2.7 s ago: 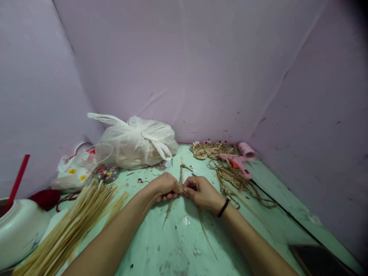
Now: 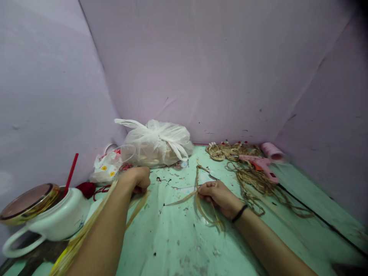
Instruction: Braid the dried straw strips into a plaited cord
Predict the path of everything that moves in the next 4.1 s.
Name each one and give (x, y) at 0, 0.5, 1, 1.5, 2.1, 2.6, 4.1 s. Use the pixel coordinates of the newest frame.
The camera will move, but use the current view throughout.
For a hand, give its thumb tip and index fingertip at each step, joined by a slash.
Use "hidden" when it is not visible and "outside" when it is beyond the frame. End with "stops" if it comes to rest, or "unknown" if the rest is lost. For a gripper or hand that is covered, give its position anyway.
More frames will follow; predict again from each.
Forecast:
single dried straw strip: (137, 209) (136, 206) (143, 203) (173, 220) (172, 218) (217, 232) (237, 229)
left hand: (141, 190)/(142, 191) (143, 184)/(145, 184) (160, 184)/(161, 185) (193, 192)/(193, 195) (195, 192)/(192, 193) (200, 194)/(196, 192) (200, 192)/(197, 192)

